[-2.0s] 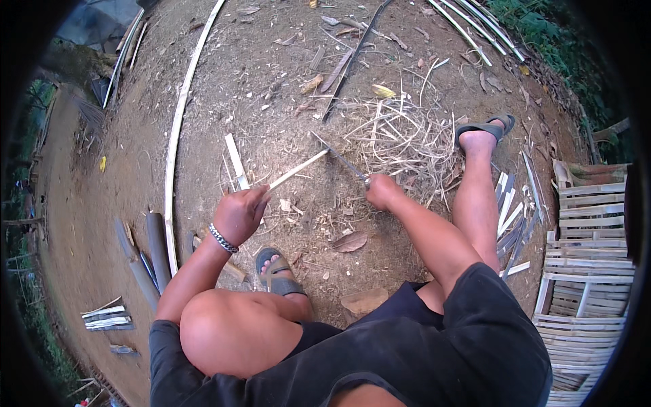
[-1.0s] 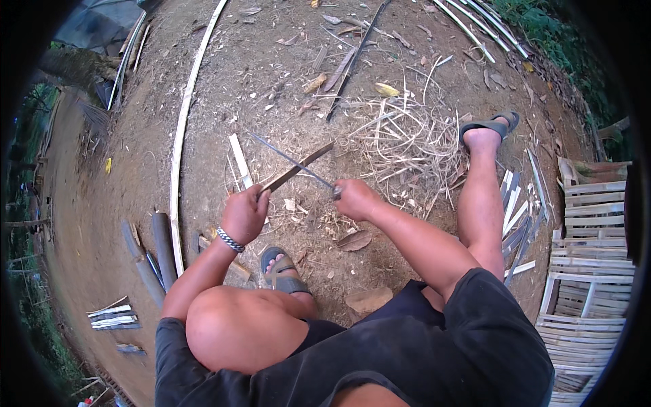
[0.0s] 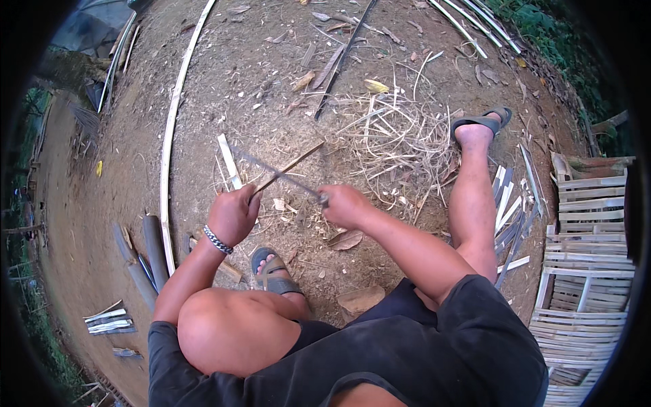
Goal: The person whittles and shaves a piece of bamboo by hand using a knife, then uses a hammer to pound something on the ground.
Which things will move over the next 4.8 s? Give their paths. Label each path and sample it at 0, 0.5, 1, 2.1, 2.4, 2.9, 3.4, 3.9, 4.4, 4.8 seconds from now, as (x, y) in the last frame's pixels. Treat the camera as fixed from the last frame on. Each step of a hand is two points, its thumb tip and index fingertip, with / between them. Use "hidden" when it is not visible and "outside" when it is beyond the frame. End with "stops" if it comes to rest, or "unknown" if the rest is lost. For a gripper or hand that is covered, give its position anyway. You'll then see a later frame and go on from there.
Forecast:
long knife with wooden handle: (282, 176) (339, 154) (274, 175) (339, 147) (371, 145) (412, 140) (360, 179) (332, 177) (300, 177) (305, 175)
narrow bamboo strip with dark skin: (286, 169) (287, 171) (283, 167) (277, 166) (280, 180) (303, 167) (317, 178) (277, 192) (285, 193) (286, 193)
left hand: (260, 195)/(251, 200) (261, 196)/(253, 202) (256, 190)/(250, 196) (243, 187)/(241, 194) (217, 203)/(222, 215) (227, 156)/(227, 162) (325, 198)/(323, 187) (257, 208)/(256, 210) (260, 215)/(253, 220) (256, 219)/(251, 223)
right hand: (335, 206)/(330, 200) (357, 190)/(355, 184) (318, 212)/(311, 202) (363, 185)/(364, 182) (365, 179)/(361, 175) (393, 178)/(393, 176) (330, 210)/(333, 209) (340, 228)/(347, 216) (327, 218)/(327, 209) (342, 212)/(337, 200)

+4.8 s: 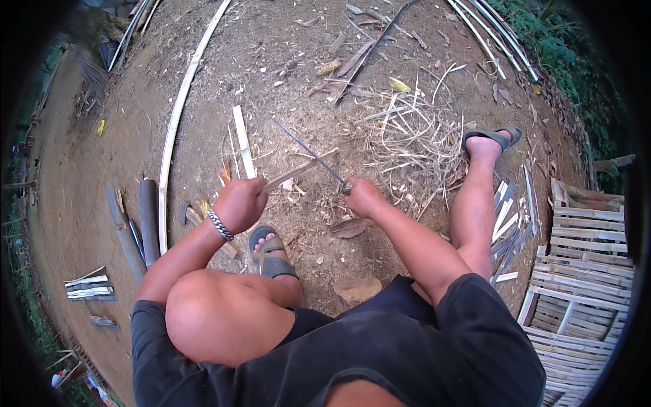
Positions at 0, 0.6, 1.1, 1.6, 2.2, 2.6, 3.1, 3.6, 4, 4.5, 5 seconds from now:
long knife with wooden handle: (314, 157) (324, 170) (336, 160) (336, 165) (352, 161) (275, 170) (325, 156) (323, 164) (318, 168) (347, 163) (338, 167)
left hand: (264, 192)/(257, 196) (265, 191)/(258, 194) (270, 205)/(268, 201) (267, 199)/(265, 196) (262, 191)/(256, 195) (264, 185)/(258, 195) (269, 182)/(262, 190) (265, 183)/(260, 190) (270, 190)/(262, 197) (271, 192)/(265, 197) (256, 177)/(263, 179)
right hand: (347, 198)/(342, 185) (357, 203)/(351, 191) (358, 196)/(353, 184) (363, 203)/(362, 187) (375, 196)/(375, 186) (324, 207)/(321, 197) (349, 198)/(345, 188) (351, 209)/(350, 195) (349, 208)/(346, 199) (364, 203)/(363, 188) (344, 204)/(346, 196)

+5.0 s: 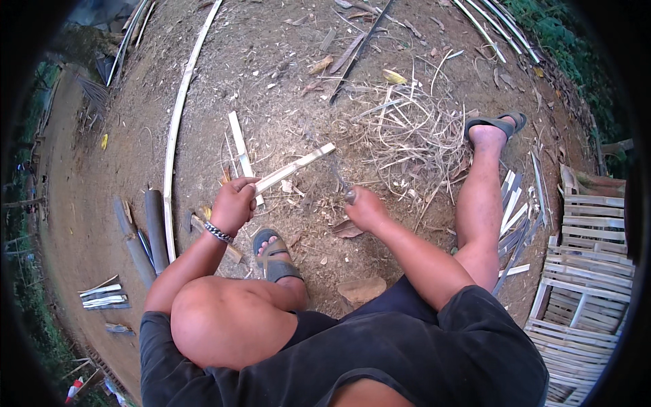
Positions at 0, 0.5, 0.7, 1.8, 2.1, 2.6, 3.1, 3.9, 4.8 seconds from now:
long knife with wooden handle: (340, 168) (302, 163) (275, 180) (356, 168) (337, 172) (299, 179) (274, 189) (342, 159) (270, 197)
narrow bamboo strip with dark skin: (290, 169) (295, 169) (295, 171) (296, 170) (294, 173) (300, 174) (304, 168) (303, 173) (301, 173)
left hand: (254, 184)/(262, 185) (259, 195)/(266, 203) (261, 192)/(268, 202) (260, 191)/(268, 197) (259, 198)/(267, 202) (275, 210)/(272, 210) (278, 203)/(273, 210) (279, 205)/(275, 212) (268, 200)/(282, 209)
right hand: (347, 205)/(350, 197) (339, 203)/(334, 190) (329, 213)/(324, 200) (369, 211)/(370, 200) (357, 214)/(361, 202) (335, 222)/(335, 213) (339, 208)/(329, 201) (374, 195)/(367, 187) (338, 217)/(326, 208)

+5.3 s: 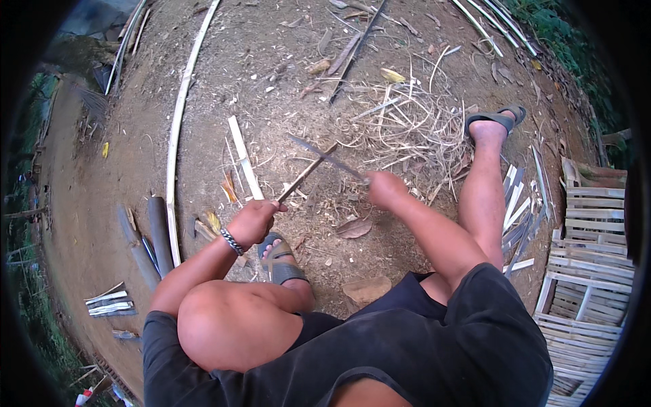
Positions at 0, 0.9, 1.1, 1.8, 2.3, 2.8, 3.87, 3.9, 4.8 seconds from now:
long knife with wooden handle: (332, 160) (357, 155) (350, 159) (363, 149) (401, 181) (412, 186) (366, 202) (362, 203) (356, 178)
narrow bamboo strip with dark skin: (303, 176) (301, 176) (300, 175) (294, 177) (359, 129) (539, 243) hidden hidden hidden
wide pale bamboo strip: (244, 159) (244, 159) (244, 159) (244, 159) (244, 159) (244, 159) (244, 159) (243, 167) (281, 158)
left hand: (274, 203)/(284, 212) (267, 205)/(281, 212) (269, 203)/(281, 211) (265, 204)/(278, 212) (322, 205)/(329, 190) (503, 277)/(492, 260) (266, 187)/(256, 191) (265, 187)/(255, 191) (313, 194)/(309, 193)
right hand: (368, 192)/(359, 185) (393, 184)/(389, 179) (382, 193)/(379, 187) (371, 191)/(372, 187) (383, 214)/(383, 215) (366, 218)/(364, 211) (376, 252)/(381, 247) (374, 254)/(379, 248) (339, 217)/(348, 213)

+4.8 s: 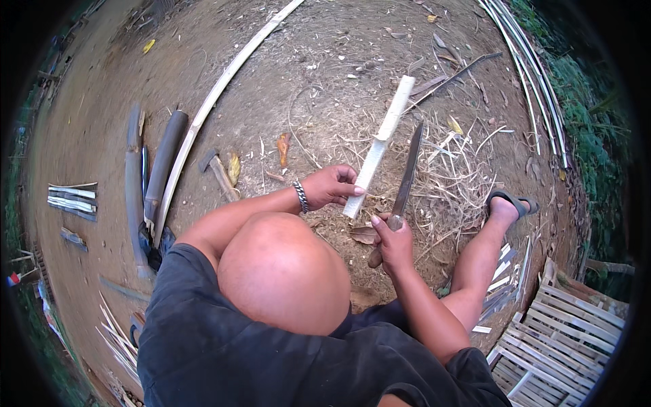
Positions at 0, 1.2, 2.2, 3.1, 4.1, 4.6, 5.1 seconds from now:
long knife with wooden handle: (403, 193) (390, 198) (421, 183) (408, 204) (393, 166) (371, 162) (353, 154)
wide pale bamboo strip: (380, 143) (364, 179) (374, 175) (394, 161) (456, 215) (442, 196) (434, 198)
left hand: (362, 188)/(355, 185) (357, 172)/(353, 176) (359, 114)/(359, 116) (342, 140)/(326, 150) (390, 190)/(368, 194) (370, 171)/(350, 181) (366, 175)/(347, 185)
right hand: (373, 219)/(379, 219) (368, 248)/(372, 236) (404, 229)/(408, 219) (386, 236)/(394, 231) (382, 223)/(384, 212) (370, 226)/(370, 212) (369, 229)/(370, 216)

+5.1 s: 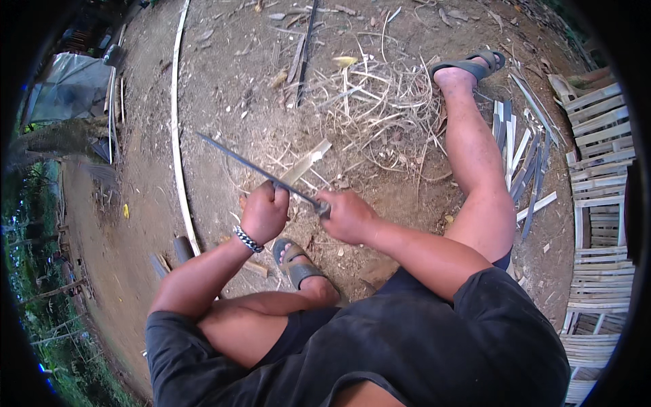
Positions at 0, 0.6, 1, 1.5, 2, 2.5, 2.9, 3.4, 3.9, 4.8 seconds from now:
long knife with wooden handle: (267, 176) (282, 165) (309, 154) (329, 158) (347, 152) (286, 173) (298, 160) (293, 163) (293, 143) (322, 144)
wide pale bamboo strip: (300, 168) (309, 161) (308, 161) (304, 164) (291, 154) (306, 163) (303, 159) (304, 155) (303, 141) (305, 138)
left hand: (283, 183)/(282, 200) (291, 178)/(290, 198) (292, 182)/(291, 197) (288, 181)/(287, 198) (258, 173)/(267, 183) (281, 191)/(287, 208) (289, 181)/(297, 199) (282, 179)/(288, 197) (289, 149)/(295, 173) (286, 153)/(292, 174)
right hand: (331, 215)/(326, 203) (340, 202)/(333, 189) (348, 190)/(343, 180) (357, 194)/(353, 185) (366, 187)/(367, 185) (332, 205)/(328, 193) (337, 202)/(335, 192) (338, 203)/(334, 187) (334, 191)/(333, 180) (350, 190)/(349, 181)

